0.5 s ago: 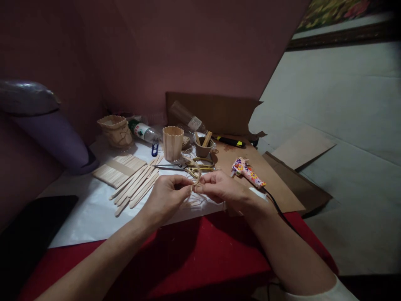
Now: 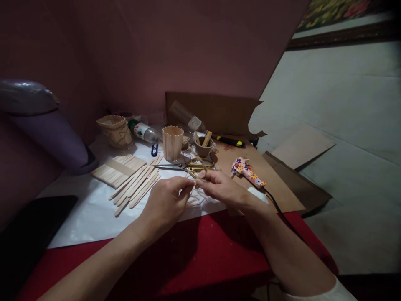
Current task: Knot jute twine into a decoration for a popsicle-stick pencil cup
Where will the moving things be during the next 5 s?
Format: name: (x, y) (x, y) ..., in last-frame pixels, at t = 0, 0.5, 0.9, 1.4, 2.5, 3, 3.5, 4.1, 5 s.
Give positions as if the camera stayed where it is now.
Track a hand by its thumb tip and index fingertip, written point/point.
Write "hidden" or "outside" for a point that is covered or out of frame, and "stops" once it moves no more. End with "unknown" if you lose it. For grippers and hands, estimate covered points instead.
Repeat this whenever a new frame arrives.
jute twine strands: (195, 185) (194, 185) (195, 183) (196, 184) (189, 181) (191, 183) (200, 182) (201, 182) (186, 185)
left hand: (191, 187)/(198, 187) (194, 190)/(197, 192) (196, 184)/(194, 192) (200, 183)/(191, 192) (191, 176)/(187, 182) (194, 179)/(185, 188) (203, 184)/(197, 190) (203, 185)/(196, 191) (180, 179)/(186, 174)
right hand: (195, 180)/(200, 187) (197, 182)/(202, 190) (197, 181)/(201, 189) (195, 180)/(201, 189) (186, 190)/(189, 192) (190, 188)/(193, 190) (199, 170)/(199, 175) (206, 164)/(204, 165) (193, 225)/(180, 227)

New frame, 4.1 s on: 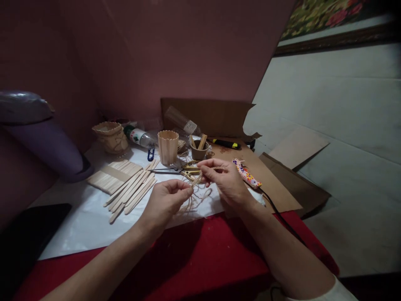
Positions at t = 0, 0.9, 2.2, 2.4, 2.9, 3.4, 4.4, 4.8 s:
jute twine strands: (196, 185) (180, 188) (167, 174) (161, 177) (178, 198) (180, 200) (183, 204) (184, 202)
left hand: (198, 188)/(191, 194) (175, 182)/(180, 177) (168, 166)/(157, 173) (159, 157)/(153, 159) (181, 189)/(172, 193) unknown
right hand: (200, 166)/(199, 168) (187, 228)/(173, 230) (181, 194)/(161, 201) (183, 263)/(160, 281) (202, 188)/(199, 190) (198, 174)/(194, 173) stops

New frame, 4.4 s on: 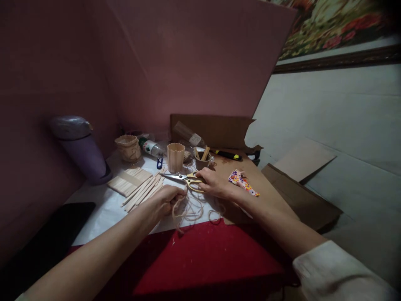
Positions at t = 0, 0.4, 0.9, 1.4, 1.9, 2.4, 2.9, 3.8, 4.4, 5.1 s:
jute twine strands: (187, 208) (188, 206) (187, 207) (187, 202) (188, 202) (188, 203) (189, 203) (189, 201) stops
left hand: (189, 194)/(180, 193) (190, 194)/(180, 193) (189, 194)/(182, 194) (189, 195)/(181, 195) (189, 196)/(183, 199) (189, 196)/(184, 200) (190, 195)/(186, 200) (189, 193)/(188, 199) stops
right hand: (201, 184)/(196, 180) (202, 183)/(196, 180) (200, 183)/(194, 180) (194, 194)/(189, 198) (194, 197)/(195, 201) (195, 196)/(196, 201) (194, 195)/(195, 200) (193, 193)/(195, 197) stops

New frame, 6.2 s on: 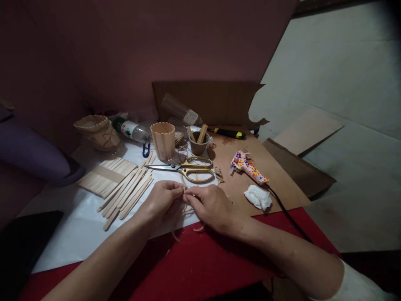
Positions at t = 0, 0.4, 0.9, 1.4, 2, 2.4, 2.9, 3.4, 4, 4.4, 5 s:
jute twine strands: (185, 201) (186, 200) (196, 199) (186, 200) (183, 202) (191, 207) (189, 204) (190, 201) (191, 204) stops
left hand: (186, 188)/(186, 197) (188, 188)/(185, 194) (186, 189)/(183, 191) (186, 193)/(184, 191) (180, 190)/(178, 198) (189, 203)/(187, 214) (187, 192)/(187, 197) (186, 191)/(183, 197) (187, 191)/(186, 196) (188, 189)/(186, 192) (186, 194)/(183, 189)
right hand: (188, 196)/(188, 202) (187, 203)/(191, 202) (227, 167)/(227, 172) (180, 193)/(183, 198) (183, 192)/(186, 199) (185, 195)/(194, 195) (183, 194)/(190, 195) (190, 193)/(195, 199) (193, 199)/(198, 205) (198, 221)/(195, 219) (186, 191)/(185, 199)

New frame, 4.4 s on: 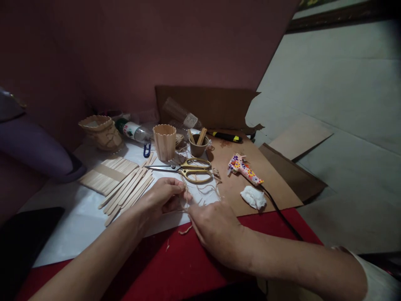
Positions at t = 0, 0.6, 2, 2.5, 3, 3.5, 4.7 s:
left hand: (188, 187)/(185, 191) (185, 192)/(183, 188) (179, 194)/(180, 194) (193, 221)/(199, 229) (186, 190)/(189, 186) (190, 190)/(187, 197) (192, 186)/(191, 195)
right hand: (197, 218)/(194, 217) (186, 189)/(185, 197) (187, 195)/(189, 200) (185, 192)/(196, 191) (185, 196)/(194, 197) (193, 192)/(201, 196) (194, 212)/(195, 211)

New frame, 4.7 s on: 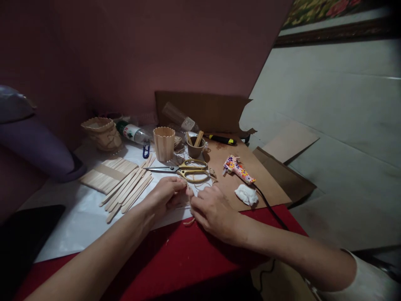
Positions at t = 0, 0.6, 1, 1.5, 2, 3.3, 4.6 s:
jute twine strands: (190, 199) (192, 200) (187, 199) (187, 200) (200, 203) (191, 200) (191, 202)
left hand: (190, 184)/(189, 192) (187, 189)/(183, 191) (189, 189)/(185, 191) (181, 192)/(181, 195) (194, 206)/(200, 207) (192, 189)/(188, 195) (189, 191)/(186, 191)
right hand: (192, 208)/(193, 208) (198, 182)/(196, 185) (181, 183)/(189, 196) (186, 191)/(193, 196) (185, 192)/(194, 193) (202, 188)/(200, 193) (197, 215)/(198, 215)

